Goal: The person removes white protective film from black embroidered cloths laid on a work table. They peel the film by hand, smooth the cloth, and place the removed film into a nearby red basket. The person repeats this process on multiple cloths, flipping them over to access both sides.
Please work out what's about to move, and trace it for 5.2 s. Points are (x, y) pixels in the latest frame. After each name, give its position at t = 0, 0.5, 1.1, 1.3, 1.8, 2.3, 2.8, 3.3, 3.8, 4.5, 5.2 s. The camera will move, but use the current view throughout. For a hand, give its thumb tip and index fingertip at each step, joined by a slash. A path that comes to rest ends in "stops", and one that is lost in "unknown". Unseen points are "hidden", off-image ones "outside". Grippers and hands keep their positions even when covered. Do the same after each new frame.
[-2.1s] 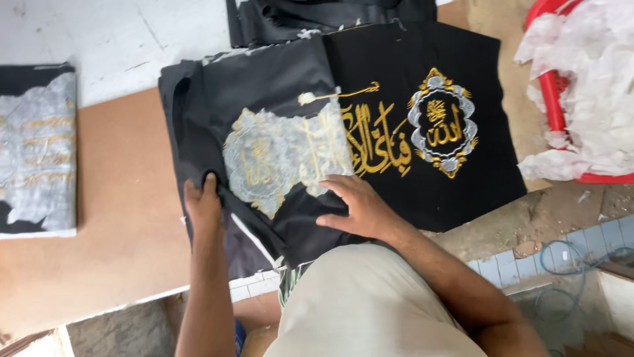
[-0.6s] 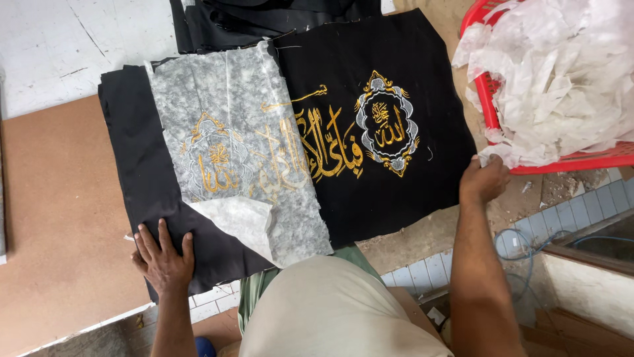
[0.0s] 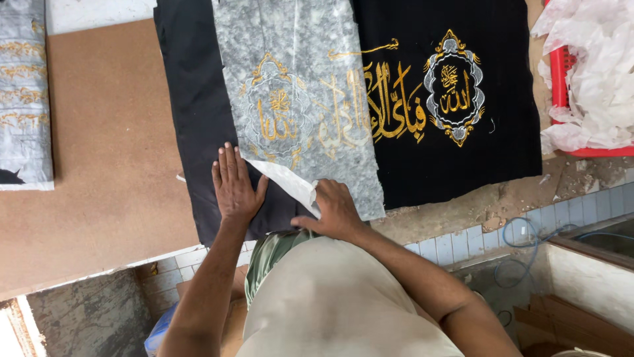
torn white film piece: (327, 186) (319, 153) (460, 154) (479, 170) outside hidden hidden hidden hidden (530, 109) (530, 109)
torn white film sheet: (285, 35) (285, 35) (285, 35) (285, 35) (285, 35) (285, 35) (291, 38) (290, 40) (281, 36) (297, 29) (313, 15)
left hand: (267, 172)/(235, 147) (267, 183)/(230, 155) (268, 184)/(231, 157) (265, 186)/(229, 159) (270, 181)/(234, 164) (269, 180)/(233, 158) (262, 187)/(218, 157) (253, 179)/(225, 156) (249, 156)/(225, 134) (231, 99)/(204, 77) (238, 57)/(209, 31)
right hand: (297, 220)/(310, 195) (335, 147)/(345, 154) (519, 150)/(508, 158) (535, 172)/(517, 179) outside (511, 99)/(546, 90) (234, 164)/(238, 148) (228, 127)/(238, 104) (221, 112)/(232, 101) (267, 37)/(278, 38) (280, 12)/outside

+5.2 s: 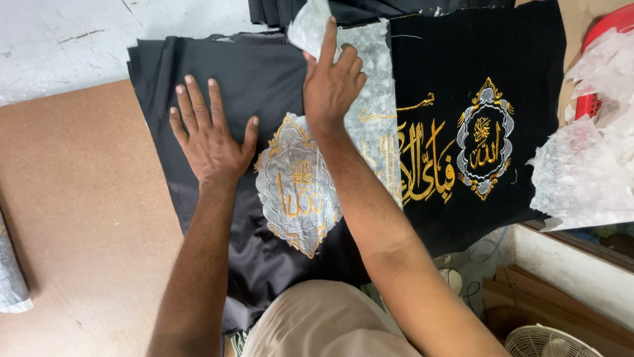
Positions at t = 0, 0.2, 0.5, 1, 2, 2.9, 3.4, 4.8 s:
torn white film sheet: (342, 50) (385, 38) (446, 62) (468, 71) (468, 71) (468, 71) (468, 60) (478, 98)
narrow white film strip: hidden hidden hidden (354, 118) (446, 107) (455, 174) stops
right hand: (304, 52)/(337, 17) (387, 30)/(396, 15) (471, 50)/(486, 50) (306, 132)/(323, 107) (450, 116)/(459, 111) (303, 17)/(312, 21) (436, 78)/(447, 70) (350, 177)/(352, 157)

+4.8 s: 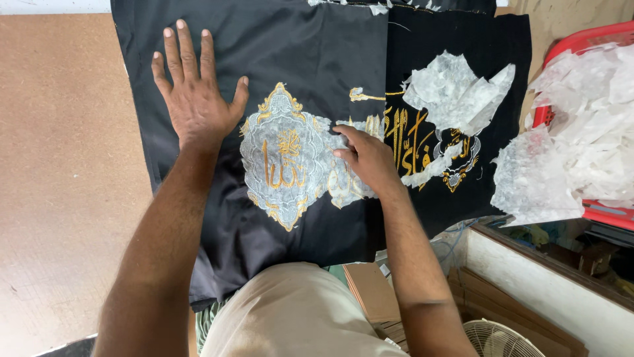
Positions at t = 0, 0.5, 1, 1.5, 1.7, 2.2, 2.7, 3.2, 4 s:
left hand: (243, 78)/(203, 32) (242, 79)/(202, 32) (241, 79)/(201, 32) (240, 78)/(202, 32) (241, 79)/(203, 33) (242, 77)/(203, 31) (244, 76)/(204, 31) (272, 144)/(234, 135) (284, 177)/(236, 171)
right hand: (336, 154)/(339, 135) (379, 133)/(384, 133) (361, 114)/(365, 122) (323, 135)/(330, 141) (351, 129)/(351, 134) (359, 115)/(359, 118) (322, 123)/(320, 122) (310, 136)/(320, 119) (477, 94)/(479, 86)

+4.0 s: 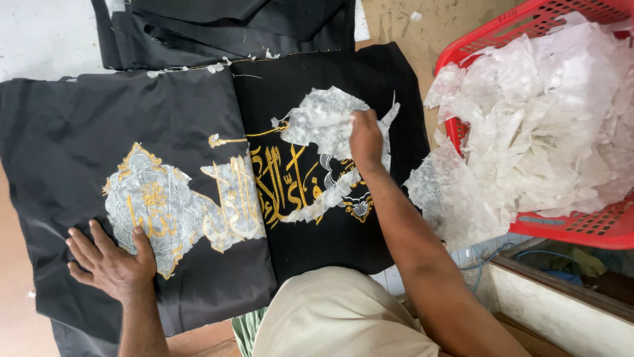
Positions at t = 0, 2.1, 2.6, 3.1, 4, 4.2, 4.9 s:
torn white film piece: (456, 198) (562, 150) hidden hidden hidden hidden hidden
torn white film sheet: (337, 121) (570, 126) hidden hidden hidden hidden hidden
red plastic basket: (545, 124) (619, 118) (586, 110) (575, 104) outside stops
right hand: (352, 122)/(349, 115) (592, 144)/(599, 135) (499, 130)/(529, 137) (507, 131)/(534, 133) (355, 202)/(377, 174) (362, 193)/(389, 173) outside/(87, 337)

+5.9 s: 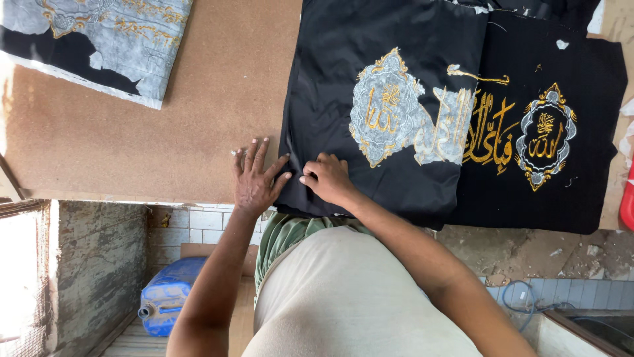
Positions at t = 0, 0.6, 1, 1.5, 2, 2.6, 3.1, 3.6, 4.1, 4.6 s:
black cloth with gold embroidery: (381, 111) (382, 109) (382, 105) (495, 133) (491, 142) (511, 141) (513, 137) (518, 138) (540, 132) (540, 132)
left hand: (292, 174)/(286, 157) (323, 183)/(313, 181) (347, 185)/(343, 176) (336, 169)/(333, 151) (338, 171)/(327, 163) (342, 173)/(325, 168) (343, 171)/(328, 164) (342, 171)/(329, 168) (349, 170)/(336, 167) (328, 187)/(332, 164)
right hand: (301, 179)/(308, 176) (327, 156)/(320, 165) (367, 140)/(365, 147) outside/(626, 172) (616, 200)/(618, 205) (569, 109)/(596, 92) (568, 98)/(586, 88) outside (436, 208)/(452, 172) (358, 215)/(378, 175)

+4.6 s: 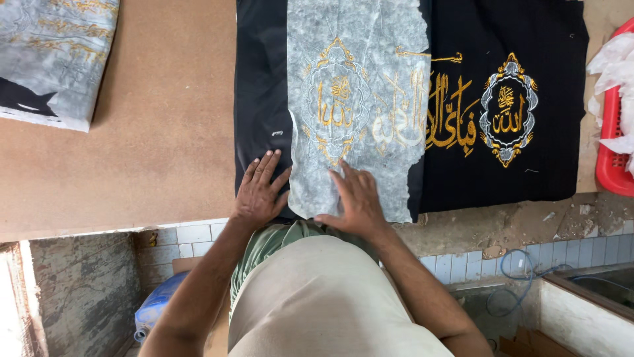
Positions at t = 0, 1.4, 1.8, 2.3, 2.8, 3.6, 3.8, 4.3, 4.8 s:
torn white film piece: (352, 190) (410, 137) (477, 170) (563, 190) (472, 79) stops
torn white film sheet: (355, 28) (355, 28) (355, 28) (355, 28) (355, 28) (354, 19) (362, 25) (352, 13) (354, 3)
left hand: (288, 191)/(290, 167) (310, 166)/(277, 125) (311, 166)/(278, 125) (299, 145)/(283, 123) (278, 111)/(257, 85) (278, 114)/(256, 90) (278, 115)/(257, 91) (279, 84)/(259, 50) (289, 52)/(275, 30)
right hand: (320, 217)/(335, 173) (451, 114)/(452, 122) (551, 162)/(535, 169) (626, 196)/(628, 191) (357, 140)/(374, 108) (295, 111)/(312, 102) (330, 72)/(336, 75) (304, 50)/(315, 50) (310, 25)/outside

